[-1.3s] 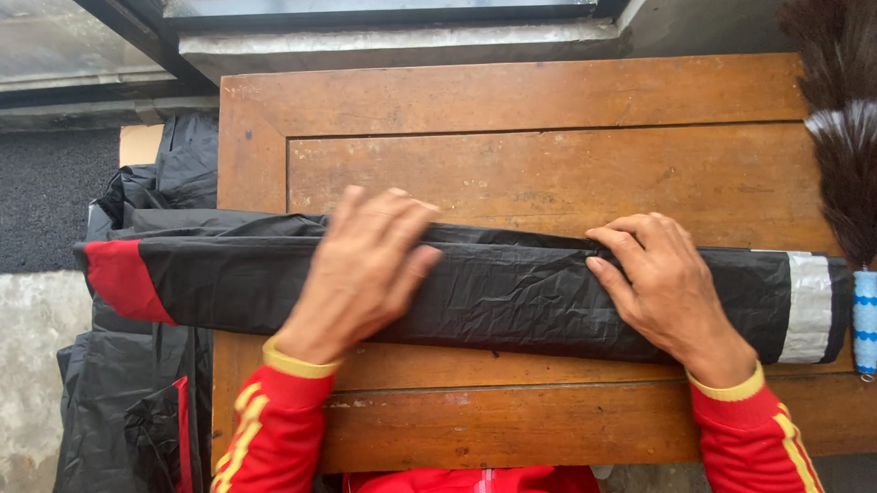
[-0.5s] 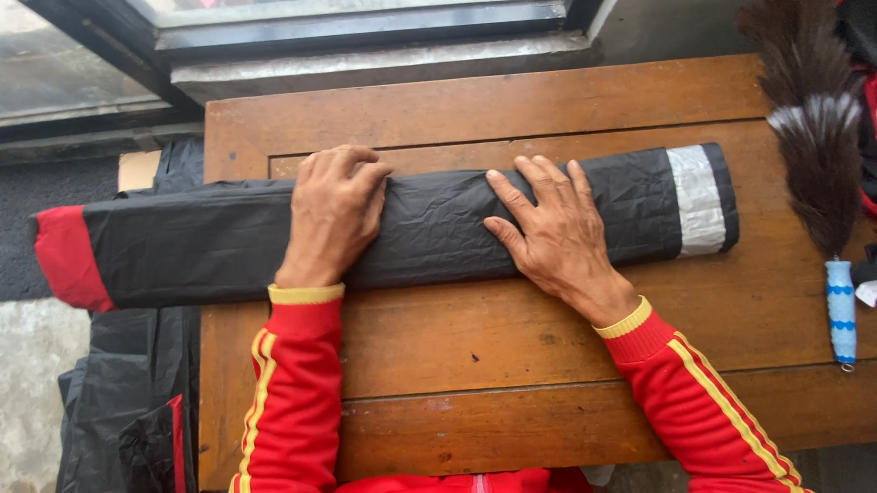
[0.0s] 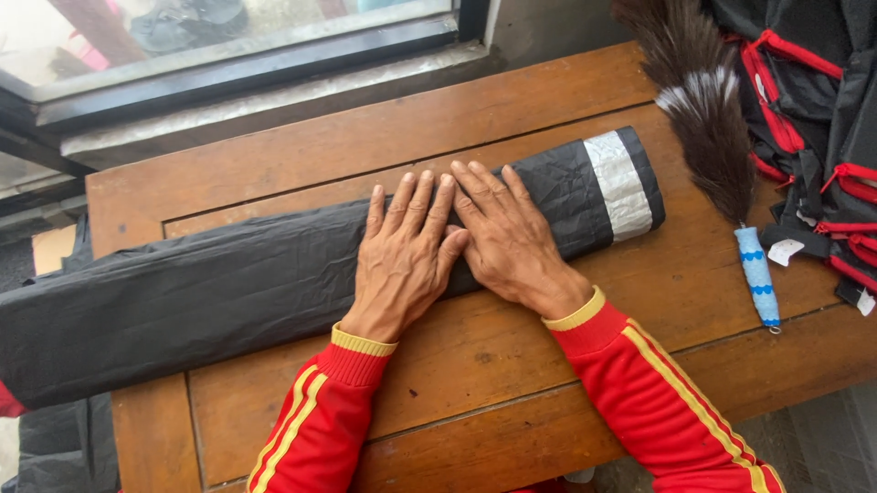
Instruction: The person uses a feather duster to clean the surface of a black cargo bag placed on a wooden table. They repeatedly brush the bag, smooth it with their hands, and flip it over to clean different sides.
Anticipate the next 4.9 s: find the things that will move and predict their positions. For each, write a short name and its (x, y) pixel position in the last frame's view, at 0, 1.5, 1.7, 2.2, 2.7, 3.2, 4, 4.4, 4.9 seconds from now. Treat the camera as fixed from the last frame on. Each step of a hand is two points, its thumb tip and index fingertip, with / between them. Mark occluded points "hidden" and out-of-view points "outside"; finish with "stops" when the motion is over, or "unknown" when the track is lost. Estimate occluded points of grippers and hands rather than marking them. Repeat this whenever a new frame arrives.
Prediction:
folded black bag with red end and silver stripe: (336, 268) (337, 263) (349, 259) (365, 247) (343, 251) (336, 261) (326, 258) (305, 261) (301, 265)
brown feather duster with blue handle: (706, 116) (707, 118) (703, 116) (522, 156) (477, 195) (584, 201) (488, 247) (409, 277) (435, 249)
left hand: (464, 232)/(447, 181) (479, 236)/(469, 181) (514, 227)/(494, 172) (514, 215)/(496, 160) (446, 212)/(444, 192) (428, 219)/(429, 192) (384, 199)/(393, 167) (355, 186)/(345, 140) (355, 188)/(344, 138)
right hand: (448, 227)/(450, 177) (689, 175)/(711, 126) (709, 182)/(716, 130) (550, 215)/(545, 158) (502, 255)/(485, 202) (594, 271)/(591, 225) (523, 308)/(508, 263) (446, 341)/(427, 289) (472, 308)/(457, 259)

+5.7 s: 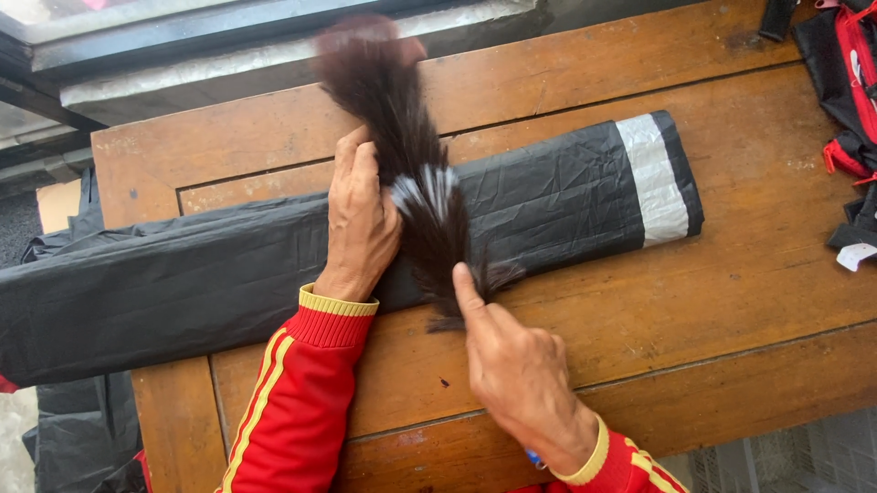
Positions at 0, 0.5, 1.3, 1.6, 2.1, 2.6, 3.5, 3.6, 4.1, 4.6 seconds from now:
folded black bag with red end and silver stripe: (349, 253) (346, 251) (436, 232) (427, 235) (432, 233) (447, 237) (457, 234) (458, 231) (447, 239) (466, 230)
brown feather duster with blue handle: (432, 212) (701, 117) (567, 154) (545, 181) (493, 199) (565, 150) (446, 205) (408, 215) (595, 145) (594, 145)
left hand: (376, 182)/(393, 140) (418, 168)/(427, 144) (440, 186)/(430, 172) (433, 178)/(425, 172) (431, 176)/(417, 173) (454, 180)/(441, 175) (345, 192)/(338, 185) (340, 193)/(327, 188) (351, 193)/(344, 190) (467, 226)/(454, 182)
right hand: (480, 329)/(467, 267) (684, 264)/(692, 211) (592, 290)/(585, 238) (598, 294)/(580, 241) (576, 307)/(550, 260) (604, 279)/(595, 230) (463, 332)/(449, 277) (448, 337)/(426, 284) (519, 247)/(521, 208) (404, 257)/(410, 205)

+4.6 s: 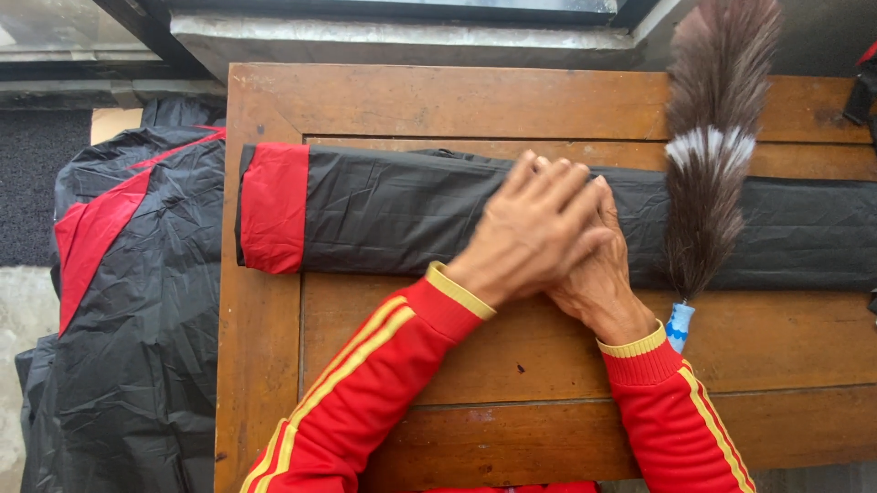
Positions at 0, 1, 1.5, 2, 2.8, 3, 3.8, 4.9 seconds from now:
folded black bag with red end and silver stripe: (589, 226) (523, 210) (566, 225) (566, 219) (611, 225) (618, 229) (616, 229) (528, 229)
brown feather duster with blue handle: (708, 171) (708, 171) (708, 171) (708, 171) (708, 171) (708, 171) (590, 194) (365, 174)
left hand: (597, 222)/(594, 180) (307, 158)/(306, 119) (489, 211)/(486, 152) (434, 225)/(424, 159) (608, 263)/(614, 189) (590, 236)/(587, 169) (570, 214)/(580, 170) (271, 101)/(325, 83)
right hand: (518, 240)/(527, 195) (517, 222)/(523, 171) (525, 231)/(528, 174) (521, 224)/(527, 171) (526, 241)/(538, 177) (544, 232)/(550, 178) (590, 329)/(613, 274) (382, 323)/(385, 260)

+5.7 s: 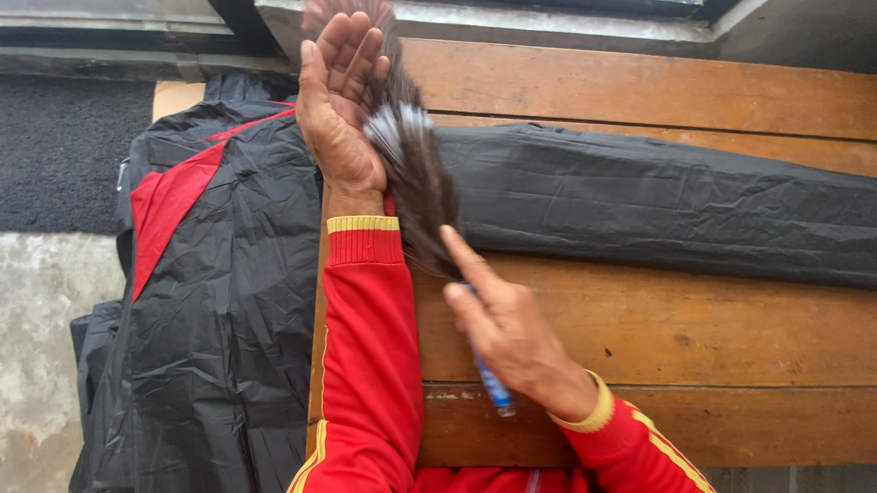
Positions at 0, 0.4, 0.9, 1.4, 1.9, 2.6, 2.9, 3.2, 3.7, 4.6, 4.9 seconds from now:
folded black bag with red end and silver stripe: (644, 199) (708, 210) (706, 216) (688, 209) (646, 200) (670, 201) (654, 203) (676, 204) (605, 201) (598, 204) (612, 206)
brown feather duster with blue handle: (406, 151) (684, 155) (677, 147) (773, 180) (799, 190) outside (743, 189) (840, 191) (631, 184) outside (710, 153)
left hand: (309, 52)/(349, 21) (506, 143)/(492, 102) (646, 191)/(638, 137) (614, 182)/(631, 138) (706, 204)/(698, 140) (799, 228)/(802, 169) (782, 228)/(773, 183) (728, 180)/(732, 149) (657, 158)/(660, 151) (672, 152)/(669, 145) (686, 157)/(679, 151)
right hand: (456, 295)/(449, 231) (695, 289)/(698, 241) (713, 299)/(714, 251) (817, 309)/(806, 266) (869, 328)/(861, 281) outside (843, 325)/(834, 283) outside (711, 320)/(707, 272) outside (777, 296)/(785, 254)

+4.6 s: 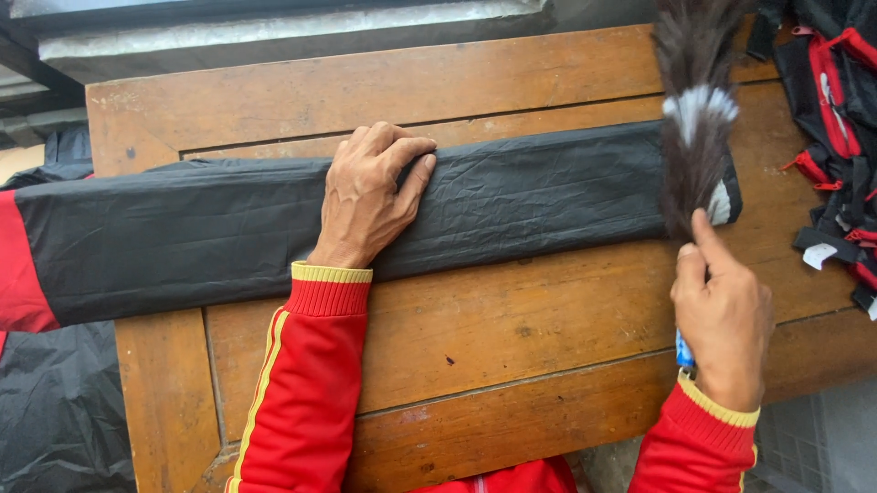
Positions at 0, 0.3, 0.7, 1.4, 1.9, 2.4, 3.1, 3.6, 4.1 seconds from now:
folded black bag with red end and silver stripe: (370, 222) (391, 219) (383, 220) (383, 217) (391, 219) (464, 206) (488, 203) (423, 214) (393, 221)
brown feather duster with blue handle: (697, 126) (518, 136) (655, 133) (628, 135) (565, 158) (679, 139) (614, 185) (771, 155) (392, 172)
left hand: (430, 154)/(428, 146) (449, 156)/(444, 149) (354, 159)/(354, 155) (354, 158)/(349, 156) (368, 154)/(365, 151) (604, 226)/(613, 171) (611, 227)/(611, 182) (443, 198)/(436, 147) (412, 185)/(347, 108)
right hand: (686, 250)/(691, 217) (566, 281)/(567, 236) (620, 259)/(636, 222) (612, 270)/(625, 228) (605, 291)/(606, 249) (682, 278)/(690, 236) (693, 301)/(692, 261) (746, 281)/(759, 247) (429, 345)/(426, 276)

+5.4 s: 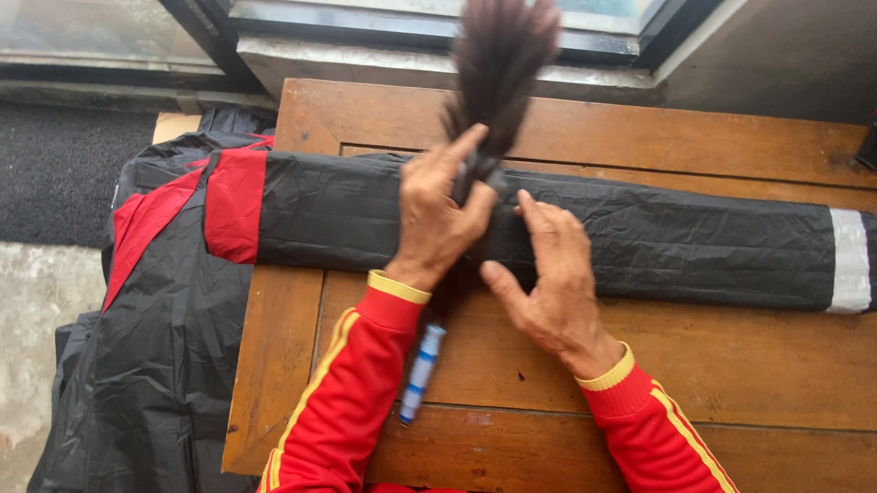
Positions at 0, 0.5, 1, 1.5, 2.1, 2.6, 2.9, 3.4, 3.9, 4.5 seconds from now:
folded black bag with red end and silver stripe: (541, 230) (544, 234) (530, 289) (530, 216) (514, 229) (529, 233) (562, 231) (605, 233) (593, 233) (550, 229)
brown feather duster with blue handle: (473, 192) (605, 209) (593, 235) (639, 251) (607, 227) (645, 211) (700, 212) outside outside outside
left hand: (478, 188)/(483, 126) (518, 247)/(509, 144) (473, 298)/(482, 242) (485, 208)/(512, 204) (531, 278)/(572, 236) (626, 286)/(637, 217) (727, 288)/(749, 217) (718, 295)/(745, 239) (671, 272)/(677, 203) (650, 291)/(653, 200)
right hand: (484, 267)/(523, 195) (601, 232)/(604, 161) (576, 285)/(568, 194) (628, 269)/(640, 227) (600, 312)/(646, 222) (645, 361)/(656, 305) (703, 364)/(706, 317) (870, 383)/(873, 338) (872, 377)/outside (859, 376)/(870, 335)

